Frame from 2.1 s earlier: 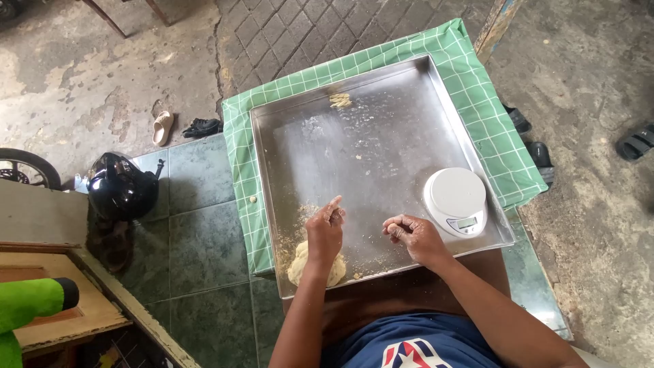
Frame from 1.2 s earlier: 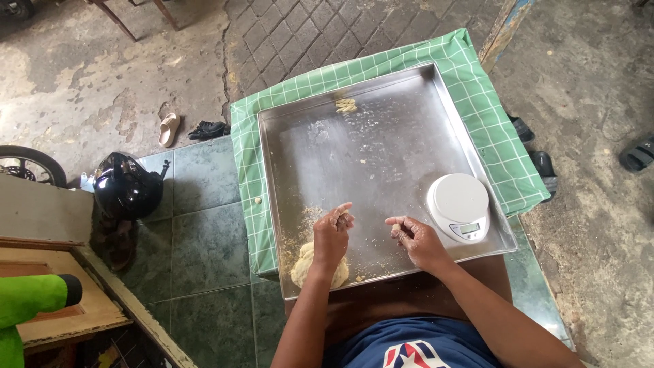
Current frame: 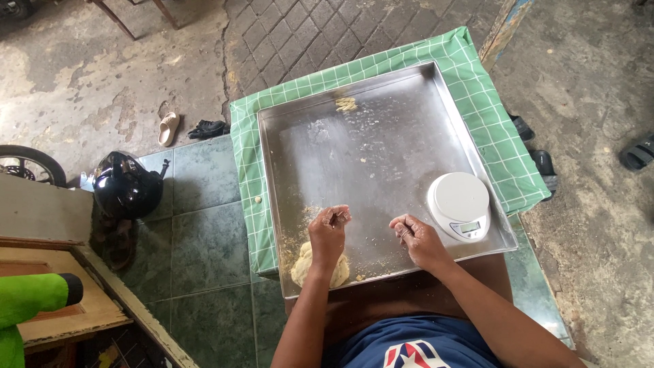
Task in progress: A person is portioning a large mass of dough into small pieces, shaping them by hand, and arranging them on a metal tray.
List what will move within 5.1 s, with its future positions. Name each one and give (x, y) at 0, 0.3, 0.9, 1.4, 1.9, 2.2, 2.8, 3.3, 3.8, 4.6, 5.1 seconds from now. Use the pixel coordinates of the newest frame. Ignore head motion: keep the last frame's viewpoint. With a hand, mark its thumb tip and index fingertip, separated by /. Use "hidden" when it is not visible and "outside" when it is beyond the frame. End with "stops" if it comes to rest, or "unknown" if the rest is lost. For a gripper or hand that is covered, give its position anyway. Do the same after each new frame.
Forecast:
left hand: (343, 213)/(346, 209) (349, 216)/(346, 213) (344, 213)/(348, 206) (348, 218)/(347, 221) (346, 216)/(345, 213) (337, 215)/(344, 208) (346, 215)/(346, 214) (332, 212)/(341, 206) (338, 212)/(340, 207) (342, 213)/(341, 206) (330, 209)/(339, 212)
right hand: (397, 226)/(391, 229) (399, 222)/(387, 224) (392, 228)/(391, 231) (386, 234)/(387, 222) (395, 228)/(387, 226) (396, 227)/(387, 222) (391, 230)/(386, 229) (393, 226)/(387, 230) (397, 223)/(388, 219) (396, 226)/(389, 228) (390, 233)/(388, 224)

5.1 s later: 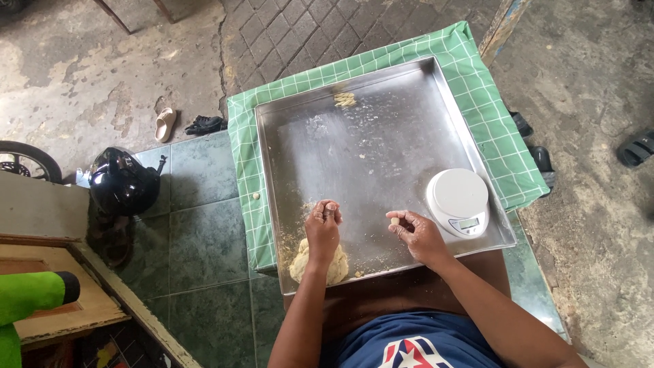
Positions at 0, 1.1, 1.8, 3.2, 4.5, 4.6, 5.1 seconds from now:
small dough ball: (331, 208) (338, 212) (331, 208) (336, 208) (309, 201) (309, 201) (318, 201)
left hand: (330, 204)/(340, 207) (345, 208)/(343, 204) (330, 205)/(337, 199) (336, 205)/(341, 204) (304, 199)/(317, 193) (303, 199)/(316, 193) (315, 199)/(319, 192)
right hand: (391, 228)/(389, 219) (395, 224)/(387, 218) (396, 222)/(388, 221) (395, 224)/(387, 218) (399, 218)/(396, 215) (401, 216)/(395, 212) (395, 222)/(398, 220)

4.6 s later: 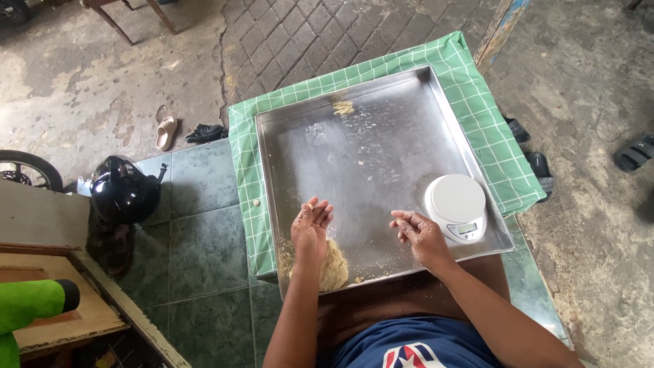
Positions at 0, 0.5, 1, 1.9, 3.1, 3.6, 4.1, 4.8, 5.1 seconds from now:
small dough ball: (309, 208) (317, 207) (317, 207) (324, 211) (325, 209) (319, 208) (321, 207) (321, 205) (322, 210)
small dough ball: (400, 222) (397, 230) (400, 224) (396, 226) (391, 235) (395, 230) (393, 230) (401, 230) (393, 230)
left hand: (303, 206)/(315, 199) (315, 206)/(318, 199) (317, 206)/(317, 203) (327, 209)/(327, 206) (329, 207)/(326, 203) (320, 204)/(322, 205) (321, 205)/(322, 199) (321, 204)/(321, 196) (322, 203)/(325, 206)
right hand: (399, 222)/(393, 218) (394, 228)/(396, 225) (398, 223)/(391, 217) (396, 223)/(391, 228) (385, 236)/(389, 229) (391, 227)/(390, 230) (387, 234)/(387, 227) (397, 223)/(396, 243) (392, 227)/(388, 233)

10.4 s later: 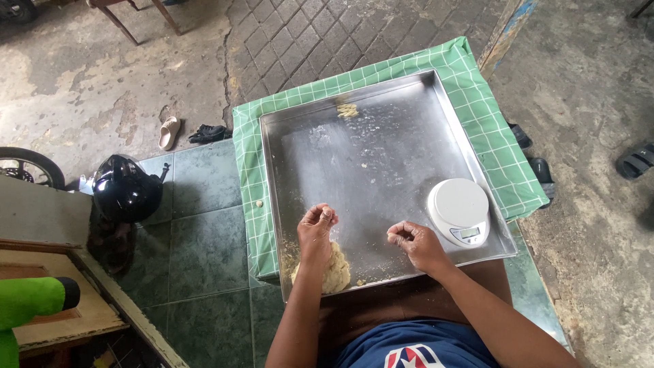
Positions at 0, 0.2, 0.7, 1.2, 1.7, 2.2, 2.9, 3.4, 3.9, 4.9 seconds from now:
small dough ball: (392, 237) (396, 236) (395, 232) (392, 235) (390, 237) (396, 236) (392, 234) (391, 226) (365, 211) hidden
left hand: (328, 208)/(327, 206) (326, 209)/(329, 212) (324, 206)/(327, 206) (326, 207)/(328, 208) (327, 208)/(330, 202) (329, 209)/(328, 204) (314, 207)/(326, 210) (318, 208)/(326, 211) (319, 207)/(327, 207) (342, 213)/(339, 204)
right hand: (388, 236)/(389, 235) (393, 232)/(391, 243) (393, 230)/(387, 231) (391, 237)/(387, 233) (388, 241)/(385, 231) (394, 232)/(392, 242) (386, 241)/(387, 229) (389, 228)/(388, 225) (366, 208)/(361, 192) (382, 228)/(377, 230)

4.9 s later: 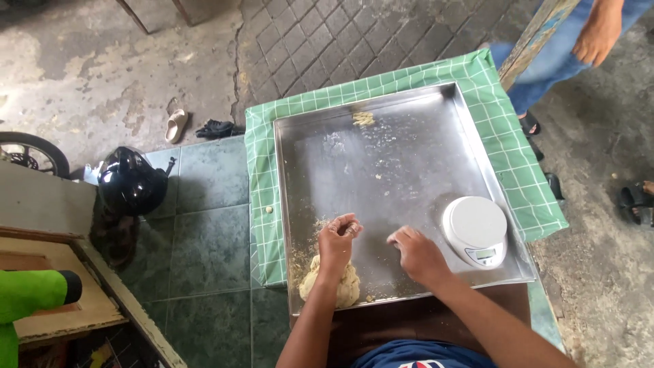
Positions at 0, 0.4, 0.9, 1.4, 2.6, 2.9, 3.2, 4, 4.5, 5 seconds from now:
small dough ball: (347, 229) (355, 232) (355, 229) (382, 215) stops
left hand: (357, 227)/(355, 217) (368, 228)/(361, 224) (364, 233)/(358, 217) (371, 237)/(375, 227) (401, 273)/(404, 273) (402, 274)/(404, 273) (406, 275)/(407, 273) (404, 279)/(406, 278) (407, 273)/(405, 271) (404, 273)/(409, 271)
right hand: (397, 244)/(391, 244) (413, 266)/(401, 264) (412, 267)/(401, 258) (418, 277)/(401, 265) (407, 272)/(406, 271) (405, 274)/(404, 275) (406, 277)/(402, 273) (406, 281)/(404, 288) (404, 272)/(409, 280) (406, 277)/(409, 288)

